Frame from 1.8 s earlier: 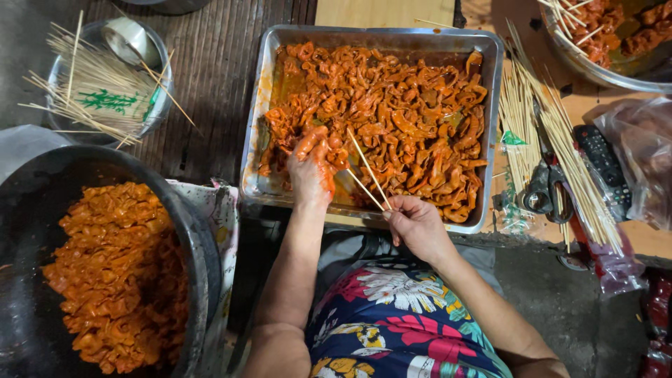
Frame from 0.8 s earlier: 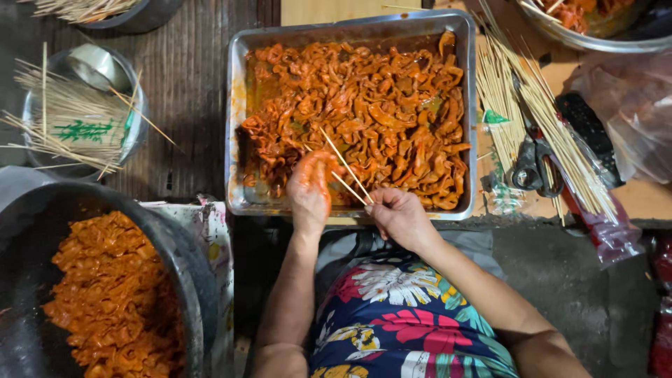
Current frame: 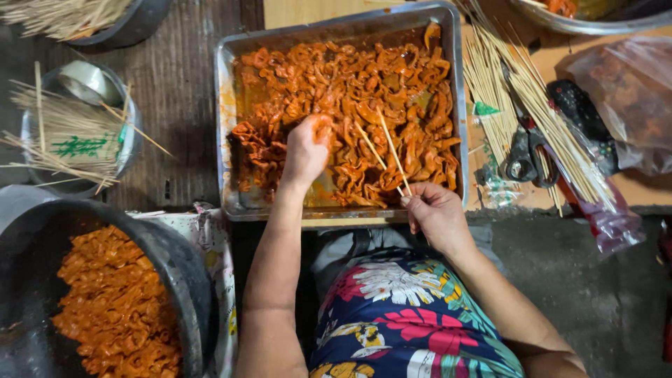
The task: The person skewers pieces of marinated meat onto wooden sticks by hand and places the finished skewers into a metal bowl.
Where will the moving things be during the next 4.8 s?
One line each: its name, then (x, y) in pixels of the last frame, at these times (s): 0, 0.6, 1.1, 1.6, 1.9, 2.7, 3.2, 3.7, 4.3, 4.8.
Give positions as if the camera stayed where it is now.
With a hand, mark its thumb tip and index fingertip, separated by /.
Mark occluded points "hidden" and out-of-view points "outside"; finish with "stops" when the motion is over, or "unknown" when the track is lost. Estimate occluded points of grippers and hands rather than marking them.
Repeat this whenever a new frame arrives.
wooden skewer: (379, 159) (357, 169) (352, 168) (340, 164) (338, 165) (317, 193) (317, 200) (318, 193) (333, 186) (331, 189)
wooden skewer: (396, 155) (369, 161) (365, 162) (353, 156) (352, 157) (323, 183) (321, 188) (315, 173) (335, 167) (334, 172)
marinated meat piece: hidden hidden hidden hidden hidden (334, 204) (333, 208) (321, 196) (336, 191) (337, 194)
left hand: (330, 132)/(332, 120) (314, 136)/(316, 130) (316, 139)/(314, 129) (306, 175)/(303, 163) (236, 186)/(234, 178) (246, 168)/(244, 160) (263, 172)/(262, 162) (271, 164)/(270, 154) (290, 156)/(288, 145) (278, 157)/(277, 147)
right hand: (405, 198)/(402, 198) (386, 203)/(384, 202) (382, 204)/(381, 201) (374, 197)/(371, 199) (373, 196)/(370, 198) (357, 216)/(354, 216) (354, 218)/(352, 221) (340, 208)/(339, 213) (357, 204)/(355, 203) (359, 208)/(356, 208)

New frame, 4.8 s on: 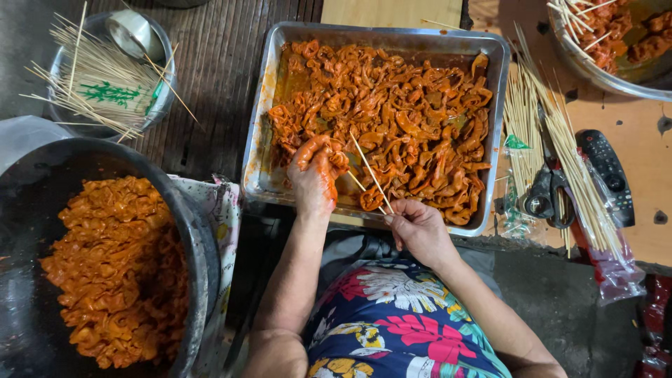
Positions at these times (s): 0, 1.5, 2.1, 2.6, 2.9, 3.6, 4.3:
wooden skewer: (365, 192) (440, 172) (425, 181) (406, 185) (405, 189) (382, 172) (382, 172)
wooden skewer: (373, 176) (457, 168) (441, 179) (418, 180) (416, 175) (398, 165) (396, 167)
marinated meat piece: (371, 198) (443, 185) (430, 189) (410, 196) (403, 191) (385, 179) (383, 177)
left hand: (324, 148)/(324, 139) (383, 161)/(385, 146) (393, 146)/(395, 136) (383, 149)/(389, 139) (381, 165)/(389, 150) (288, 172)/(287, 169) (283, 128)/(280, 111)
right hand: (389, 217)/(385, 216) (456, 217)/(451, 217) (444, 224)/(442, 222) (429, 222)/(426, 223) (425, 218)/(420, 218) (413, 210)/(409, 211) (413, 212)/(411, 211)

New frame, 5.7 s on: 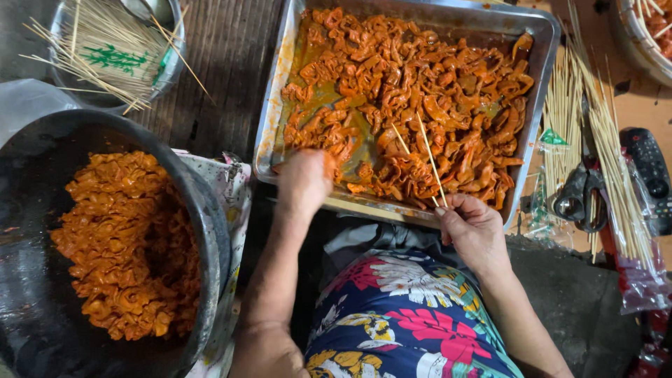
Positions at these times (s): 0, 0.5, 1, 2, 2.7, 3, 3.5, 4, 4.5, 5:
wooden skewer: (415, 165) (414, 165) (412, 168) (412, 169) (400, 174) (399, 174) (411, 162) (410, 167) (416, 174) (419, 186)
wooden skewer: (433, 162) (430, 162) (428, 165) (430, 167) (415, 170) (417, 166) (429, 163) (429, 165) (436, 170) (436, 175)
marinated meat piece: (417, 173) (416, 174) (413, 176) (415, 177) (406, 184) (403, 181) (414, 175) (411, 175) (417, 178) (421, 189)
left hand: (322, 169)/(322, 165) (330, 111)/(333, 105) (318, 103)/(323, 94) (340, 107)/(334, 105) (363, 120)/(370, 110) (373, 126)/(376, 117) (371, 150)/(384, 159) (374, 115)/(378, 114) (374, 118)/(380, 105) (378, 137)/(399, 122)
right hand: (440, 210)/(437, 208) (440, 212)/(436, 212) (440, 212)/(436, 211) (439, 214)/(435, 213) (429, 217)/(427, 215) (429, 215)/(424, 216) (434, 199)/(430, 196) (430, 202)/(426, 202) (436, 206)/(432, 203) (445, 215)/(438, 211)

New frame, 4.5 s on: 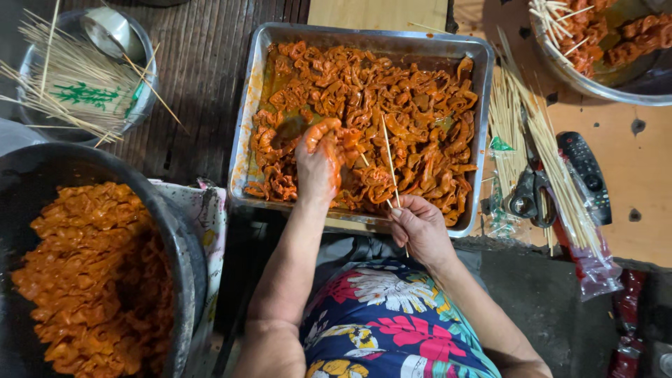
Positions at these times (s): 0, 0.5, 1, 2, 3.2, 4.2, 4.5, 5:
wooden skewer: (377, 182) (380, 193) (375, 195) (363, 192) (363, 180) (611, 92) (649, 73) outside
wooden skewer: (394, 176) (394, 181) (390, 183) (378, 191) (382, 166) (644, 121) (670, 89) outside
marinated meat piece: (378, 186) (382, 196) (376, 198) hidden hidden (624, 79) outside outside
left hand: (332, 134)/(337, 122) (334, 149)/(350, 134) (332, 155)/(344, 133) (328, 143)/(341, 150) (365, 150)/(352, 144) (367, 164)/(364, 149) (357, 169)/(356, 158) (351, 169)/(348, 159)
right hand: (398, 209)/(394, 207) (407, 218)/(401, 214) (402, 220)/(397, 217) (388, 217)/(383, 218) (376, 197)/(381, 201) (582, 155)/(573, 141) (633, 95)/(628, 89) outside

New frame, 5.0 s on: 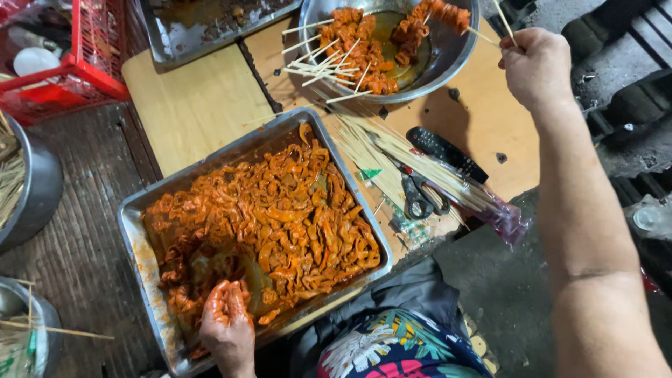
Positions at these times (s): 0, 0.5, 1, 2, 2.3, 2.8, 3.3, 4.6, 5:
wooden skewer: (462, 24) (454, 54) (412, 50) hidden hidden hidden hidden hidden hidden
wooden skewer: (504, 21) (460, 18) (424, 92) (357, 228) (330, 229) (297, 208) (320, 224) (256, 289) (265, 276)
marinated meat piece: (454, 18) (439, 58) (412, 50) hidden hidden hidden hidden hidden hidden
left hand: (234, 292)/(228, 285) (245, 291)/(236, 285) (250, 299)/(238, 292) (257, 248)/(257, 225) (265, 250)/(265, 224) (227, 303)/(213, 290) (286, 231)/(286, 228) (230, 305)/(214, 284) (155, 298)/(148, 290)
right hand: (509, 50)/(503, 47) (502, 36)/(499, 25) (516, 44)/(506, 35) (373, 263)/(365, 258) (351, 265)/(343, 262) (322, 240)/(314, 239) (345, 257)/(336, 255) (289, 308)/(285, 314) (297, 297)/(290, 298)

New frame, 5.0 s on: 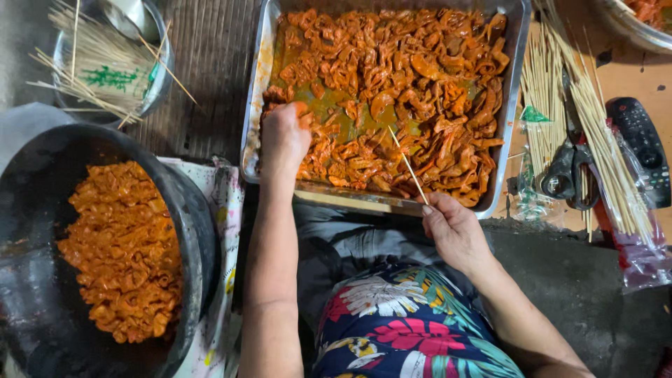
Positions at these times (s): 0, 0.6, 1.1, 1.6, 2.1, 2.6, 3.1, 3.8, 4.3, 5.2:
wooden skewer: (410, 168) (389, 172) (375, 180) (363, 182) (370, 170) (369, 182) (369, 181) (380, 179) (380, 174) (377, 180)
marinated meat piece: hidden (330, 121) (344, 139) (343, 143) (350, 137) (348, 151) (349, 154) (357, 160) (367, 147) (358, 160)
left hand: (304, 118)/(304, 106) (336, 113)/(333, 94) (336, 132)/(332, 128) (329, 137)/(324, 132) (329, 159)/(345, 159) (334, 133)/(334, 119) (330, 142)/(331, 128) (324, 126)/(314, 108) (347, 132)/(358, 125) (342, 142)/(342, 128)
right hand: (426, 207)/(415, 203) (414, 214)/(402, 209) (399, 217)/(387, 215) (377, 208)/(366, 209) (387, 197)/(374, 198) (388, 210)/(378, 211) (388, 209)/(378, 211) (402, 209)/(392, 210) (404, 210)/(392, 211) (398, 208)/(388, 211)

